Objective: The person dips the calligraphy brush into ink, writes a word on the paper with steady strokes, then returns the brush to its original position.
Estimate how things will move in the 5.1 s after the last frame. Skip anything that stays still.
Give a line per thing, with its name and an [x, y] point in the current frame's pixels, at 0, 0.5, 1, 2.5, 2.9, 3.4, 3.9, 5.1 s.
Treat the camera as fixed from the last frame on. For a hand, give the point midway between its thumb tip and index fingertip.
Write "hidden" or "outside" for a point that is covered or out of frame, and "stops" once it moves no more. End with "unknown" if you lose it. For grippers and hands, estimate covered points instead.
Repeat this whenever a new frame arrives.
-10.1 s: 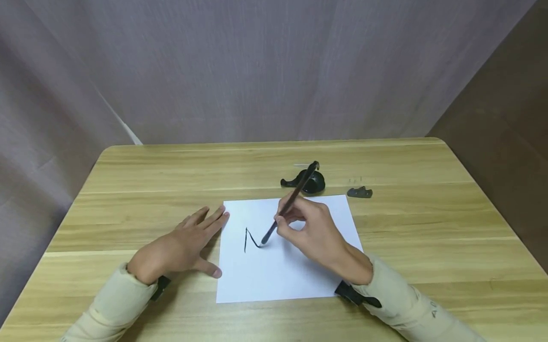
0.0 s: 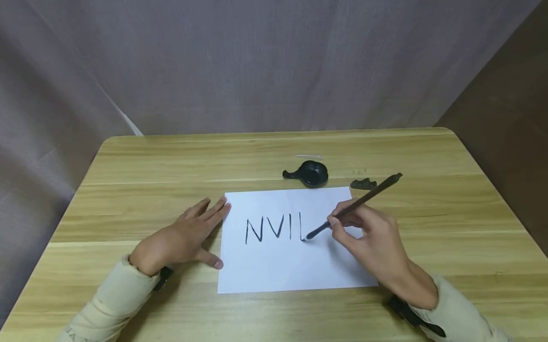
dark wooden calligraphy brush: [351, 208] [359, 187] [358, 185] [365, 209] [357, 206] [380, 200] [384, 189] [382, 180]
right hand: [339, 217] [347, 196] [347, 191] [352, 215] [345, 213] [360, 205] [370, 198] [374, 184]

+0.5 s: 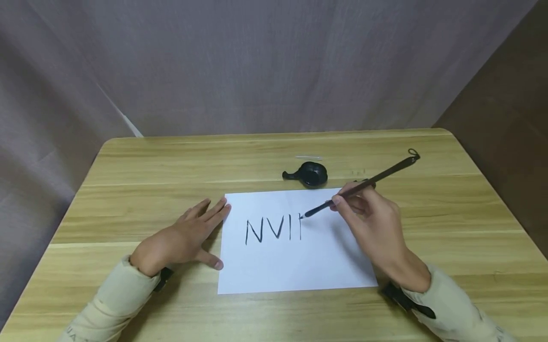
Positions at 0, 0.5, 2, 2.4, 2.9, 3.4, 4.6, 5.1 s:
dark wooden calligraphy brush: [358, 187] [357, 185] [364, 209] [356, 206] [379, 200] [383, 190] [381, 181] [379, 191]
right hand: [346, 197] [346, 192] [351, 216] [344, 214] [359, 205] [370, 198] [373, 184] [371, 199]

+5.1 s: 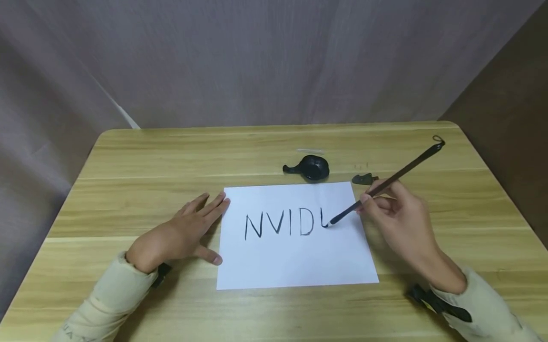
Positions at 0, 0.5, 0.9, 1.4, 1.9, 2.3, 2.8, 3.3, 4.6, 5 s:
dark wooden calligraphy brush: [383, 187] [392, 188] [401, 185] [403, 188] [401, 191] [399, 194] [392, 210] [403, 194] [405, 194] [412, 196]
right hand: [374, 196] [379, 198] [387, 193] [386, 194] [383, 196] [381, 199] [372, 217] [385, 203] [391, 202] [395, 205]

